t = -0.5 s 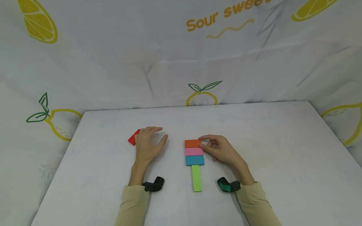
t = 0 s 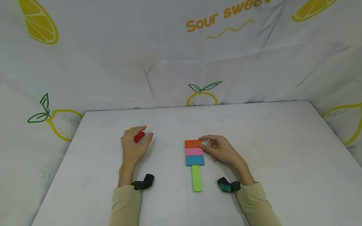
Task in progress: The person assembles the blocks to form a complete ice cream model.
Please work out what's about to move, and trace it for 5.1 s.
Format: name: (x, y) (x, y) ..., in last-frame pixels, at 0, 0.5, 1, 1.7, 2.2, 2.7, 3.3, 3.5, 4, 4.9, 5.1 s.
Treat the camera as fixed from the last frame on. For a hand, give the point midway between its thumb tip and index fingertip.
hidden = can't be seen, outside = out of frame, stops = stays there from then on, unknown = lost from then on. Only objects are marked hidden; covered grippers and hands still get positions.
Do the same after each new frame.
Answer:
red rectangular block: (138, 137) (136, 137) (137, 137) (136, 137) (149, 135) (162, 135) (171, 137) stops
left hand: (153, 131) (144, 132) (142, 135) (142, 135) (155, 134) (168, 135) (178, 136) (178, 136) (176, 137) (172, 138) (172, 137)

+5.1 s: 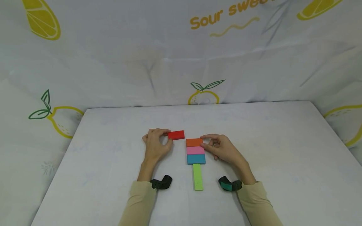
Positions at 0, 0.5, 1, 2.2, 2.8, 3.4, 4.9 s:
red rectangular block: (176, 135) (177, 135) (178, 135) (186, 135) (188, 135) (189, 135) (193, 134)
left hand: (174, 135) (175, 135) (176, 135) (184, 135) (186, 136) (185, 134) (190, 134)

